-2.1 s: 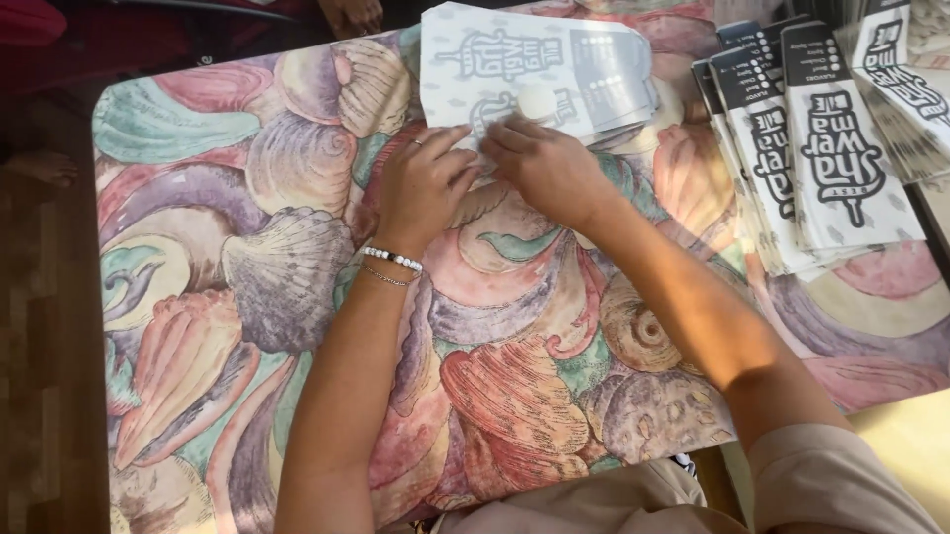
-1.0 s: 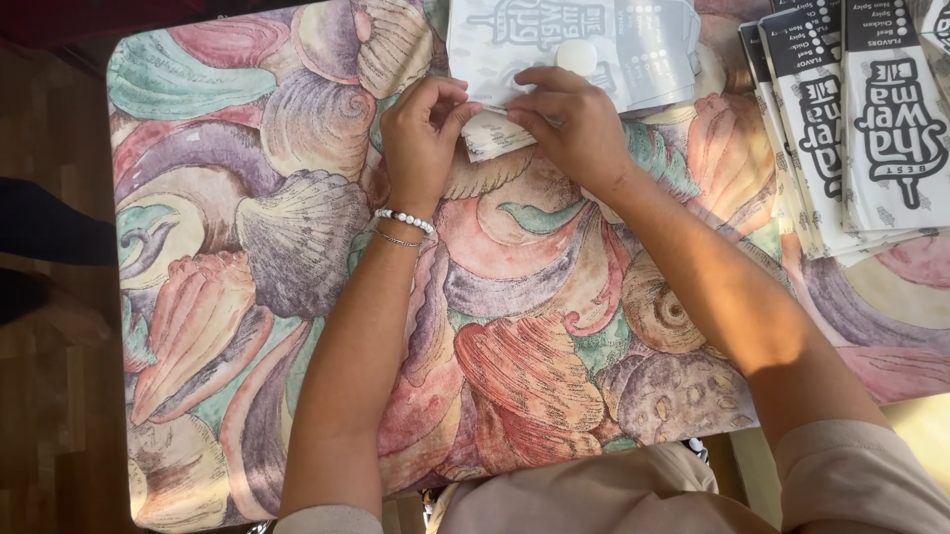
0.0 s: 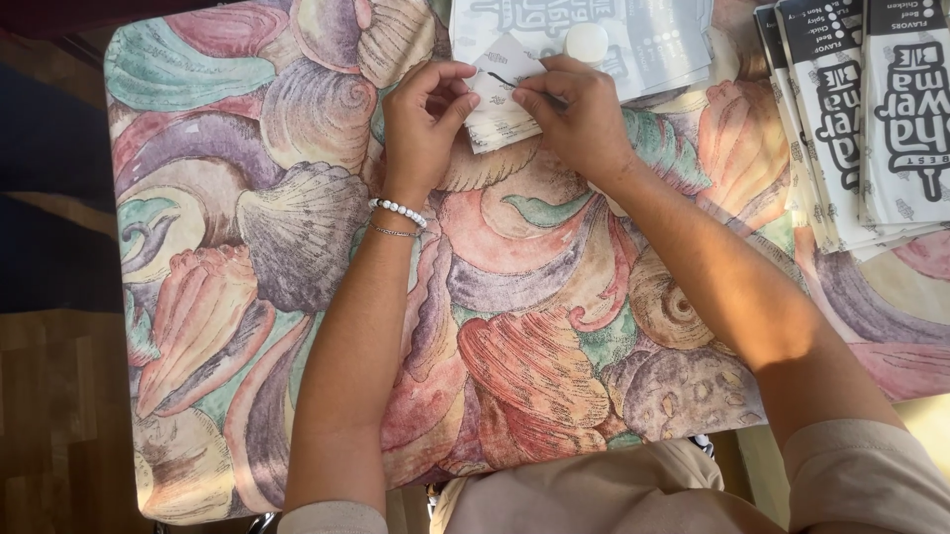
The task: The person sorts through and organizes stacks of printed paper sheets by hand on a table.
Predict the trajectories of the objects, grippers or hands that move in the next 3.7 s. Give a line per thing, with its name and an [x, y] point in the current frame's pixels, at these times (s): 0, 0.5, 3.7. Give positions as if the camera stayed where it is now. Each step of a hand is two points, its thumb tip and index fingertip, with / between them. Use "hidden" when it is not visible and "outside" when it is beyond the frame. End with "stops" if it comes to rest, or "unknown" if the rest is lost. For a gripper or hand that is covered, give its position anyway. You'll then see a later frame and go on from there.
bunch of printed shawarma wrapper sheets: [572, 40] [571, 40] [527, 216]
left hand: [478, 96]/[475, 73] [481, 94]/[475, 74] [472, 354]/[458, 287]
right hand: [516, 93]/[518, 92] [508, 103]/[516, 96] [650, 230]/[646, 233]

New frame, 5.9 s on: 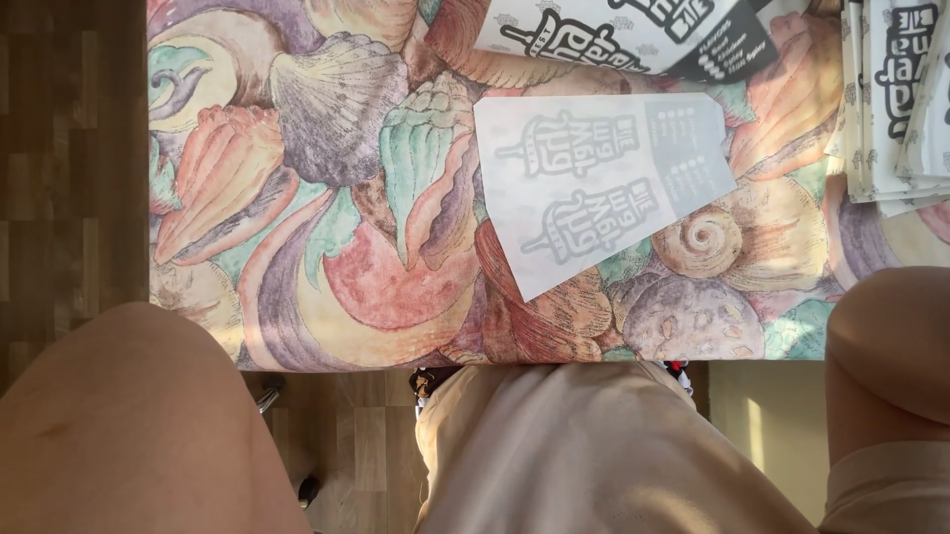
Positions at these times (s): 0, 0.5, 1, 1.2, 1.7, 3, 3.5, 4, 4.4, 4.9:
bunch of printed shawarma wrapper sheets: [594, 178] [652, 22] [665, 72] [636, 76] [614, 123] [585, 140] [592, 107] [613, 93] [608, 98] [608, 85]
left hand: [431, 98]/[394, 29] outside [573, 116]/[568, 0] [546, 116]/[552, 69] [549, 153]/[544, 69] [497, 117]/[499, 101] [484, 102]/[481, 68] [499, 113]/[468, 61] [498, 116]/[478, 66] [488, 113]/[493, 87]

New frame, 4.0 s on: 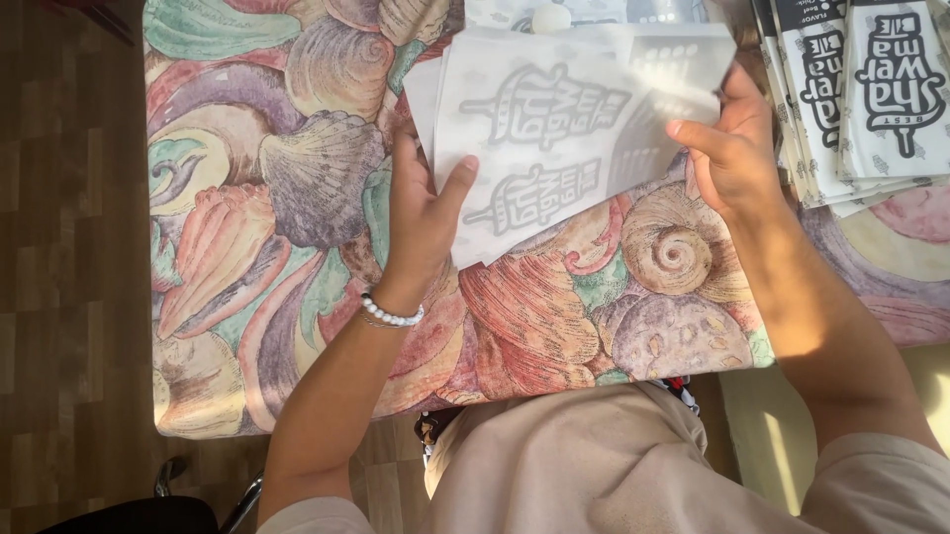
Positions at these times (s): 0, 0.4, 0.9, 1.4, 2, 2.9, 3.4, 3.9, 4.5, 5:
bunch of printed shawarma wrapper sheets: [567, 136] [563, 141] [561, 130] [556, 122] [556, 126] [565, 115] [548, 115] [520, 130] [552, 246] [550, 236]
left hand: [475, 162]/[442, 120] [474, 164]/[451, 123] [465, 162]/[467, 139] [442, 149]/[439, 138] [453, 158]/[444, 139] [463, 158]/[466, 142] [461, 155]/[464, 141] [463, 162]/[465, 143] [473, 174]/[472, 152] [460, 181]/[466, 178]
right hand: [667, 125]/[691, 60] [671, 139]/[682, 73] [657, 124]/[709, 44] [655, 129]/[700, 44] [657, 126]/[696, 51] [646, 132]/[704, 54] [620, 72]/outside [595, 41]/[595, 56] [534, 153]/[537, 168] [535, 166]/[538, 167]

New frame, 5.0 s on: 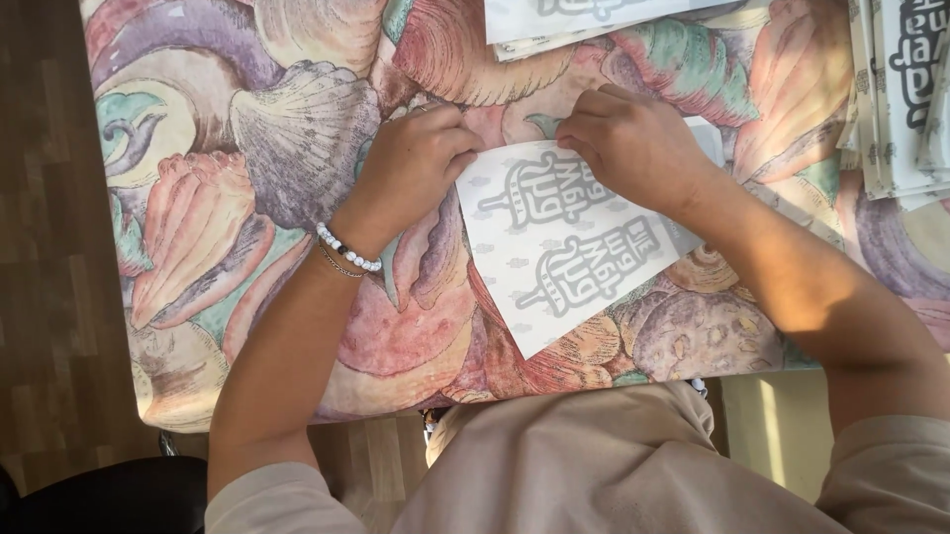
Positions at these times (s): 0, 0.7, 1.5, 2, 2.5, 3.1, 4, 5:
left hand: [474, 154]/[480, 149] [476, 163]/[486, 147] [488, 157]/[464, 176] [442, 149]/[457, 141] [484, 193]/[502, 155] [494, 198]/[502, 156] [514, 199]/[521, 165] [537, 193]/[556, 143]
right hand: [563, 137]/[566, 139] [595, 142]/[541, 137] [580, 147]/[507, 151] [572, 153]/[495, 154] [647, 123]/[577, 134] [682, 137]/[625, 131] [660, 152]/[581, 153] [676, 139]/[635, 120]

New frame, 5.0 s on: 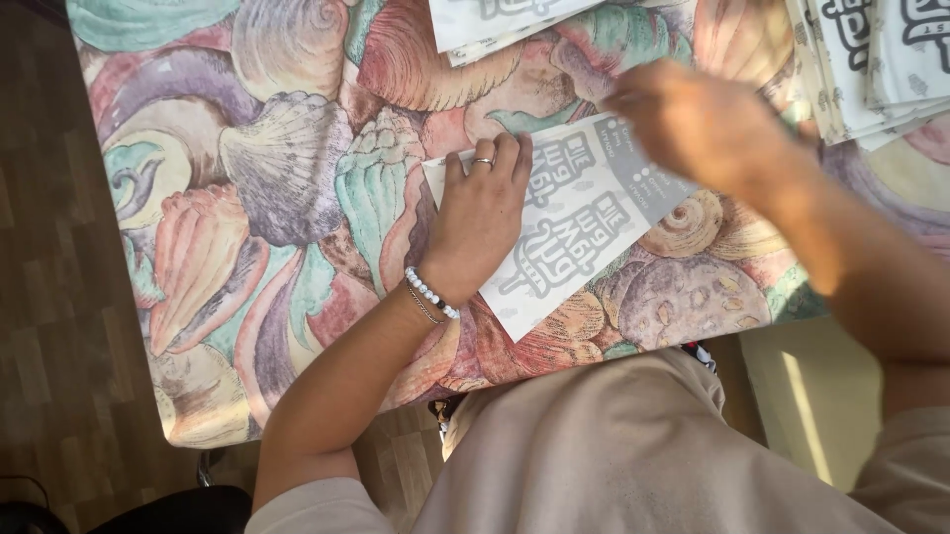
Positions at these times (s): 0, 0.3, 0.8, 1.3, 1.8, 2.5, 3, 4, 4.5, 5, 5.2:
bunch of printed shawarma wrapper sheets: [561, 215] [562, 211] [563, 214] [554, 211] [558, 210] [563, 218] [553, 218] [565, 84] [637, 219] [585, 178] [587, 160]
left hand: [510, 185]/[520, 136] [470, 184]/[483, 141] [488, 185]/[509, 147] [468, 186]/[489, 152] [465, 186]/[483, 149] [479, 183]/[497, 152] [484, 185]/[498, 144] [498, 126]/[500, 91] [362, 280]/[493, 163] [463, 177]/[474, 166] [464, 176]/[473, 164]
right hand: [631, 115]/[592, 104] [665, 109]/[632, 115] [529, 152]/[535, 151] [595, 139]/[593, 146] [665, 98]/[653, 120] [657, 114]/[637, 120] [585, 133]/[569, 155] [646, 119]/[640, 68] [714, 98]/[709, 90] [553, 110]/[544, 112] [560, 222]/[563, 226]

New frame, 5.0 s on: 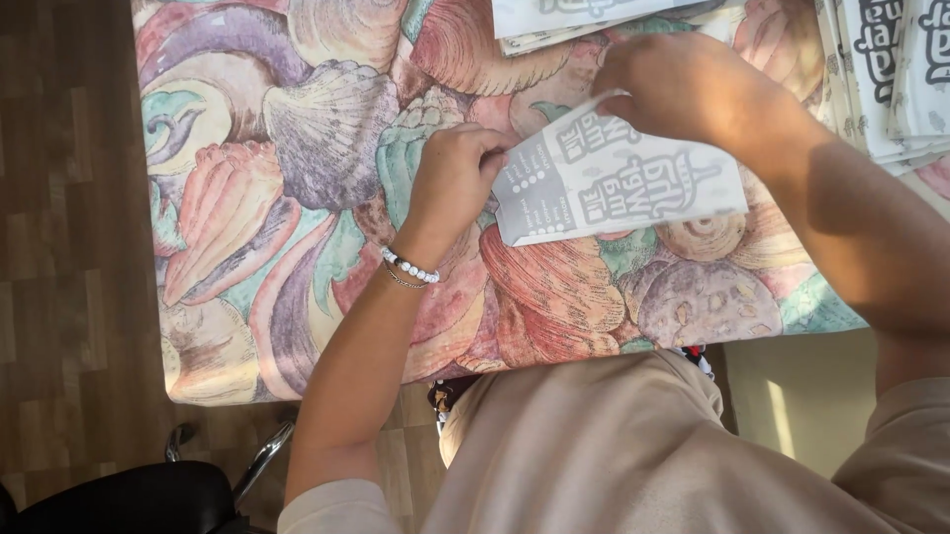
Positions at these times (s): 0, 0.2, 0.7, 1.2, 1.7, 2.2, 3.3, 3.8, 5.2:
bunch of printed shawarma wrapper sheets: [623, 171] [628, 153] [646, 166] [639, 185] [630, 179] [632, 181] [641, 180] [638, 183] [639, 174]
left hand: [504, 158]/[516, 149] [506, 157]/[517, 146] [542, 234]/[555, 229] [535, 243]/[548, 237] [532, 242]/[539, 236] [526, 241]/[539, 232] [526, 237]/[536, 232] [528, 230]/[529, 239] [528, 230]/[541, 230]
right hand: [602, 101]/[590, 104] [600, 207]/[602, 212] [597, 266]/[588, 254] [589, 236]/[579, 231] [586, 227]/[586, 231] [628, 226]/[620, 222] [650, 224]/[636, 226] [672, 221]/[662, 219] [767, 142]/[734, 117]

